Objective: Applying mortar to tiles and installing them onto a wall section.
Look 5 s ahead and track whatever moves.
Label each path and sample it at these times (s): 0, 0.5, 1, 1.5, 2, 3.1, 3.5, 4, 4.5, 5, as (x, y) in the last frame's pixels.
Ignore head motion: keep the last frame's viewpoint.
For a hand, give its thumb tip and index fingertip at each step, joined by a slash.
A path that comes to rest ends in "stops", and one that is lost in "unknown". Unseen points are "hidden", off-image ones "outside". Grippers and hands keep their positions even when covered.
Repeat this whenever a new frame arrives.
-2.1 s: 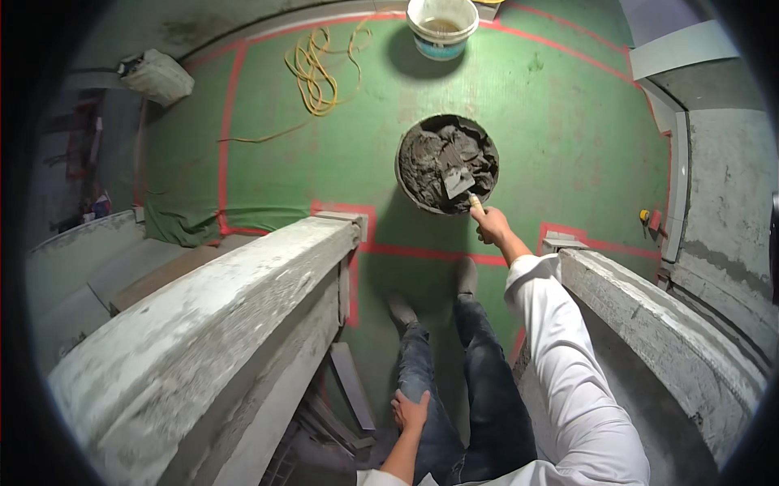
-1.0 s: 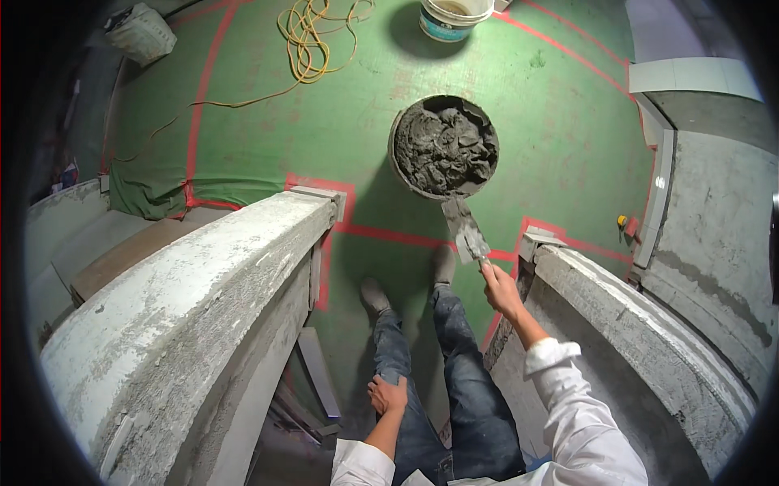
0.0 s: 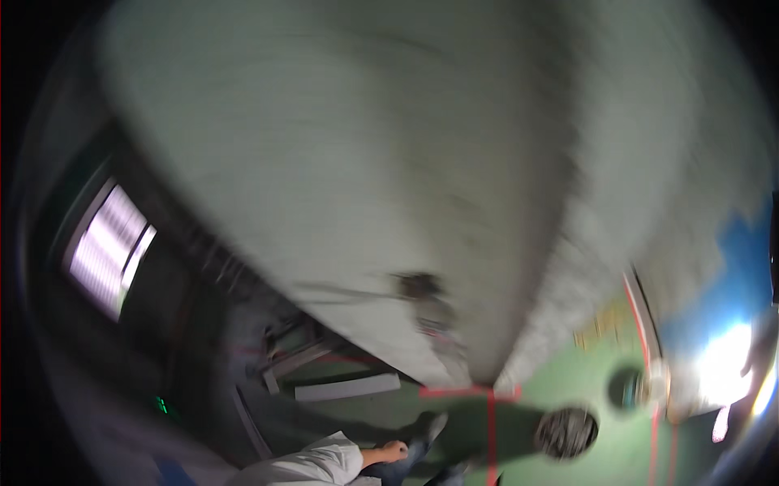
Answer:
metal trowel with wooden handle: (499, 452) (477, 436) (401, 438) (389, 472) (382, 470) outside outside outside (551, 471) (571, 449)
long white tile strip with ribbed back: (347, 388) (347, 388) (347, 388) (340, 382) (339, 384) (306, 426) (369, 456) (457, 435) (492, 434) (495, 439)
left hand: (408, 456)/(406, 451) (358, 435)/(356, 433) (300, 416)/(299, 417) (335, 387)/(333, 368) (330, 389)/(331, 372) (272, 409)/(279, 436) (332, 435)/(334, 464) (463, 421)/(457, 450) (499, 415)/(501, 442) (475, 432)/(477, 460)
right hand: outside (476, 460)/(478, 462) (389, 454)/(393, 461) (375, 477)/(376, 482) (367, 475)/(365, 479) outside outside outside (538, 473)/(534, 481) (559, 455)/(560, 462)

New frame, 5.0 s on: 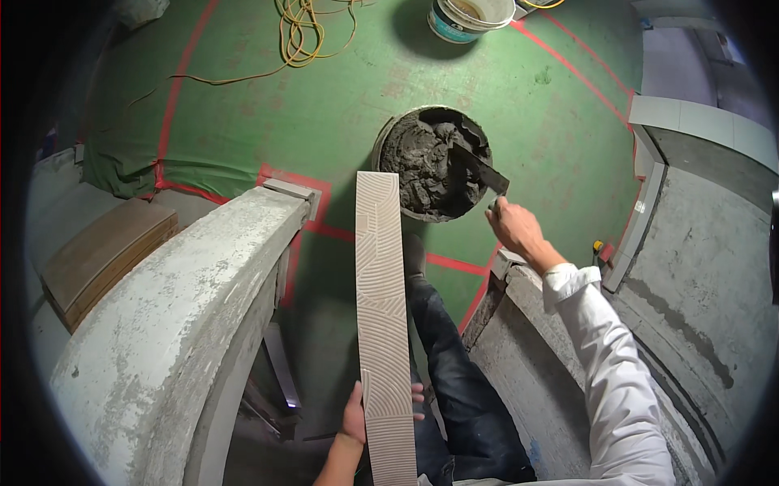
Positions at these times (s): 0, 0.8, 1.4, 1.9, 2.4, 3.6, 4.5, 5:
metal trowel with wooden handle: (493, 181) (505, 245) (502, 204) (464, 192) (499, 312) (463, 207) (494, 347) (479, 193)
long white tile strip with ribbed back: (383, 328) (371, 330) (376, 332) (376, 327) (375, 345) (377, 347) (378, 359) (374, 335)
left hand: (352, 380)/(405, 378) (350, 391)/(394, 386) (352, 399)/(398, 395) (353, 406)/(395, 401) (355, 403)/(399, 402) (362, 466)/(395, 432) (365, 446)/(388, 421) (351, 450)/(377, 425)
right hand: (488, 211)/(501, 212) (465, 288)/(458, 267) (487, 237)/(498, 237) (465, 203)/(459, 217) (439, 354)/(440, 348) (484, 219)/(465, 225) (468, 376)/(471, 366) (463, 215)/(467, 225)

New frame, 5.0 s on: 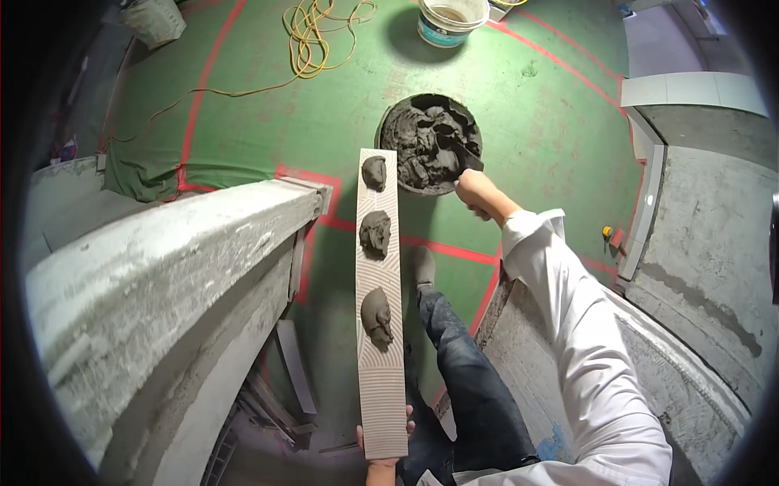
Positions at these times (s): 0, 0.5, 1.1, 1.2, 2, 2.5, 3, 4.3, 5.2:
metal trowel with wooden handle: (470, 163) (453, 189) (507, 467) (479, 461) (499, 218) (449, 184) (518, 268) (443, 173) (443, 173)
long white tile strip with ribbed back: (379, 304) (371, 306) (372, 347) (386, 347) (353, 319) (363, 305) (361, 320) (361, 311) (374, 392)
left hand: (353, 428)/(383, 401) (352, 435)/(380, 406) (359, 414)/(390, 396) (368, 413)/(399, 396) (328, 420)/(359, 394) (341, 426)/(368, 396) (341, 424)/(373, 396) (336, 432)/(375, 402) (276, 418)/(312, 407)
right hand: (457, 185)/(463, 194) (474, 199)/(458, 206) outside outside (495, 259)/(508, 258) (453, 174)/(450, 190) (515, 345)/(502, 326) (387, 250)/(381, 251) (395, 373)/(392, 371)

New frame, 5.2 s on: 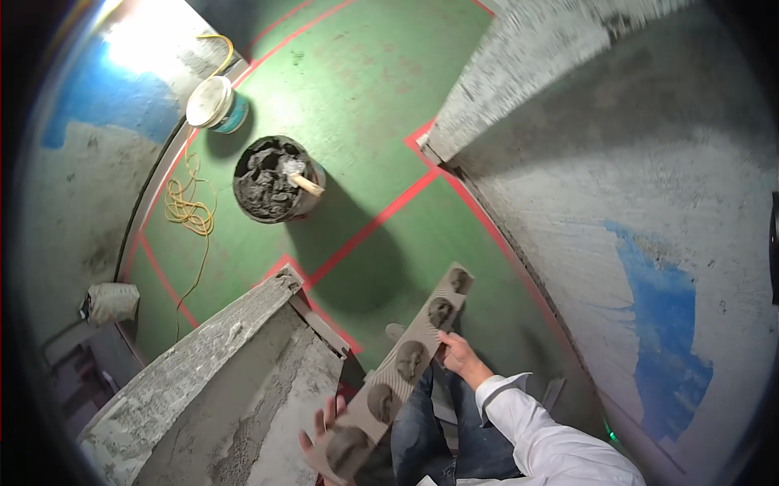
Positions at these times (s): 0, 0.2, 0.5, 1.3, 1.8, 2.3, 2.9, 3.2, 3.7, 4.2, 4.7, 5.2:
long white tile strip with ribbed back: (409, 361) (449, 330) (488, 300) (539, 323) (537, 308) (532, 296) (530, 294) (530, 293) (530, 288) (534, 294) (536, 290) (532, 296)
left hand: (305, 428)/(327, 403) (330, 339)/(370, 341) (433, 239)/(461, 253) (496, 268)/(512, 268) (499, 252)/(504, 252) (496, 239)/(499, 241) (494, 238)/(500, 243) (497, 237)/(503, 243) (509, 249)/(500, 241) (523, 258)/(512, 248) (519, 258)/(508, 248) (504, 247)/(501, 241)
right hand: (442, 330)/(438, 331) (481, 327)/(476, 323) (517, 324)/(514, 318) (547, 348)/(544, 344) (548, 335)/(545, 331) (543, 320)/(541, 315) (544, 319)/(541, 315) (545, 319)/(543, 314) (547, 314)/(544, 310) (555, 318)/(551, 316) (554, 316)/(548, 314) (517, 334)/(517, 331)

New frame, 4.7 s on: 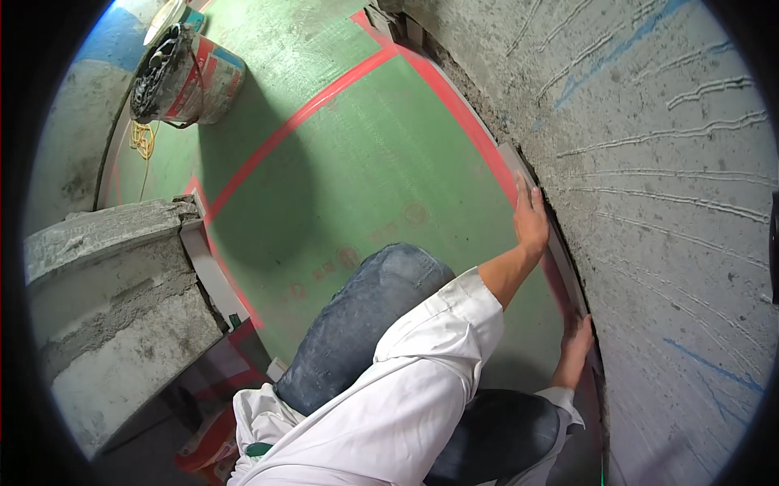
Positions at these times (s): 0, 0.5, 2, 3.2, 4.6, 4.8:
long white tile strip with ribbed back: (562, 261) (567, 284) (590, 376) (592, 370) (599, 361) (585, 345)
left hand: (533, 189)/(512, 173) (506, 180)/(501, 172) (495, 149)/(495, 168) (491, 145)/(488, 166) (475, 143)/(477, 150) (478, 147)/(479, 170)
right hand: (588, 314)/(578, 309) (524, 340)/(525, 335) (580, 353)/(577, 358) (569, 332)/(567, 341) (559, 324)/(562, 328) (539, 326)/(553, 329)

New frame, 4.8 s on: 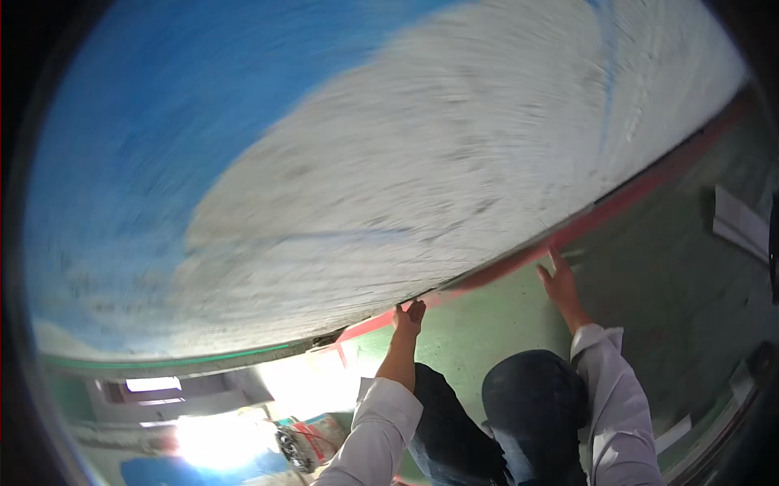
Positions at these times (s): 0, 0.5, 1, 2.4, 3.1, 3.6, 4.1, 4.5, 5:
long white tile strip with ribbed back: (489, 272) (480, 267) (477, 269) (459, 309) stops
left hand: (393, 303)/(414, 299) (410, 285)/(412, 286) (414, 287)/(419, 288) (404, 363)/(412, 359) (386, 401)/(390, 387) outside outside unknown
right hand: (538, 268)/(551, 243) (628, 348)/(624, 338) (568, 343)/(574, 329) (443, 430)/(437, 414) (400, 413)/(418, 403) outside outside outside (257, 400)/(258, 383)

